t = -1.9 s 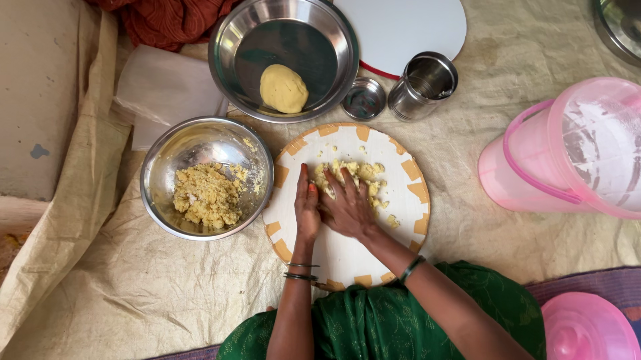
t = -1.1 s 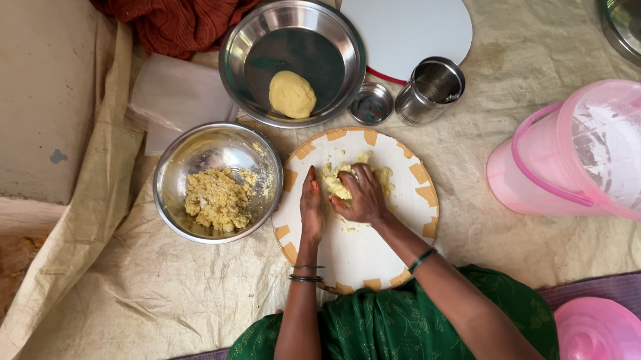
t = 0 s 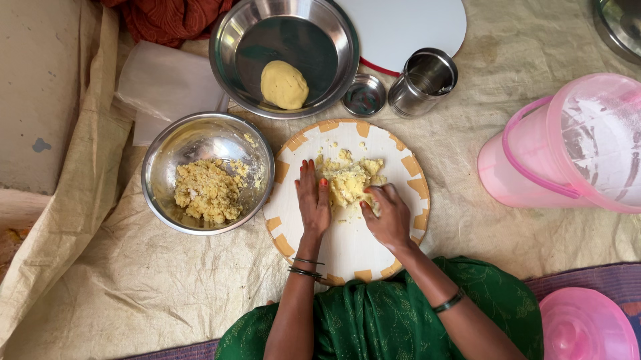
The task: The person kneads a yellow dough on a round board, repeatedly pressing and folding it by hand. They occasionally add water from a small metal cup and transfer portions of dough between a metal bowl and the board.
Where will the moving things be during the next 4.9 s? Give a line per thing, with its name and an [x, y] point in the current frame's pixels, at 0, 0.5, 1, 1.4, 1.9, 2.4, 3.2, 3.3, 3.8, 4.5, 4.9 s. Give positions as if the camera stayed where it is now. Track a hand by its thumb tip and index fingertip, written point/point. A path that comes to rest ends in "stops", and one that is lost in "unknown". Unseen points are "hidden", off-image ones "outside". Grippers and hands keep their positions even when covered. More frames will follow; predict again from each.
crumbly yellow dough lump: [350, 182] [348, 182] [351, 186] [349, 188] [353, 191] [339, 180] [357, 188] [359, 183] [356, 195] [351, 198] [337, 186]
left hand: [323, 179]/[310, 160] [322, 178]/[307, 160] [326, 175]/[313, 159] [312, 174]/[303, 157] [307, 174]/[308, 157] [302, 179]/[302, 163] [321, 179]/[320, 162] [323, 179]/[325, 162] [323, 176]/[303, 161] [318, 175]/[328, 161] [304, 174]/[306, 162]
right hand: [364, 206]/[367, 192] [377, 166]/[378, 151] [343, 142]/[339, 129] [322, 194]/[322, 172] [325, 229]/[328, 201] [319, 187]/[327, 173] [334, 223]/[337, 195] [343, 219]/[340, 195] [381, 176]/[379, 161] [328, 212]/[332, 190] [312, 192]/[325, 179]

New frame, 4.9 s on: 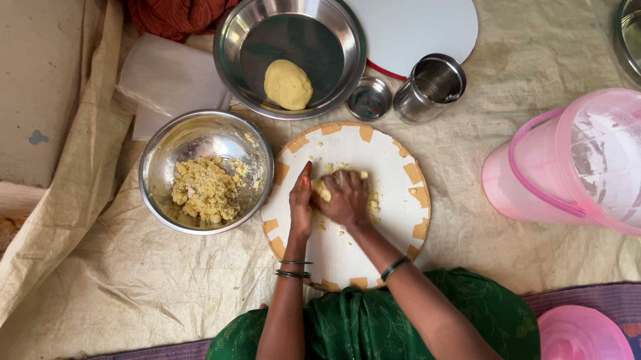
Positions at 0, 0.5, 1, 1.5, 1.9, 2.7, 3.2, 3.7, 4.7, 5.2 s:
crumbly yellow dough lump: [339, 189] [342, 176] [349, 192] [343, 195] [344, 198] [351, 204] [359, 198] [355, 206] [347, 206] [346, 202]
left hand: [304, 177]/[308, 164] [305, 175]/[310, 163] [316, 181]/[317, 164] [319, 183]/[309, 165] [314, 180]/[306, 165] [310, 180]/[300, 163] [327, 180]/[318, 162] [336, 184]/[338, 166] [311, 200]/[314, 186] [307, 198]/[308, 193]
right hand: [313, 195]/[327, 182] [334, 166]/[345, 159] [331, 226]/[337, 198] [366, 208]/[340, 197] [356, 199]/[350, 183] [319, 176]/[313, 165] [400, 181]/[395, 168] [351, 203]/[351, 185] [358, 205]/[364, 185] [357, 205]/[363, 180]

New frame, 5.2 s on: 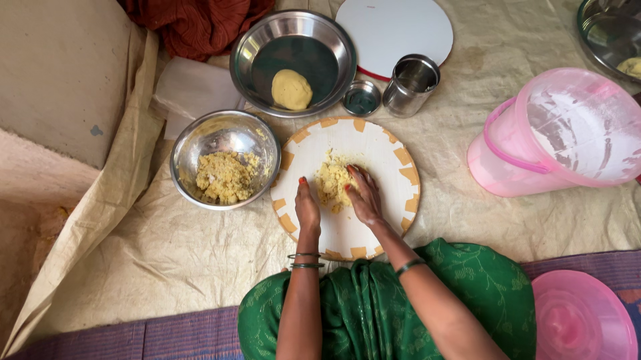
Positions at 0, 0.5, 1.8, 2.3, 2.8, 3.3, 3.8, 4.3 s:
crumbly yellow dough lump: [335, 183] [343, 181] [352, 193] [328, 161] [340, 187] [346, 184] [343, 186] [329, 164]
left hand: [301, 179]/[303, 180] [305, 175]/[300, 172] [304, 164]/[296, 173] [312, 169]/[294, 174] [300, 159]/[293, 168] [305, 156]/[293, 163] [309, 157]/[313, 151] [295, 161]/[296, 160]
right hand: [345, 184]/[350, 164] [318, 211]/[317, 181] [347, 222]/[343, 197] [316, 171]/[320, 152] [326, 206]/[329, 184] [350, 214]/[346, 202] [355, 170]/[370, 167] [314, 165]/[322, 149]

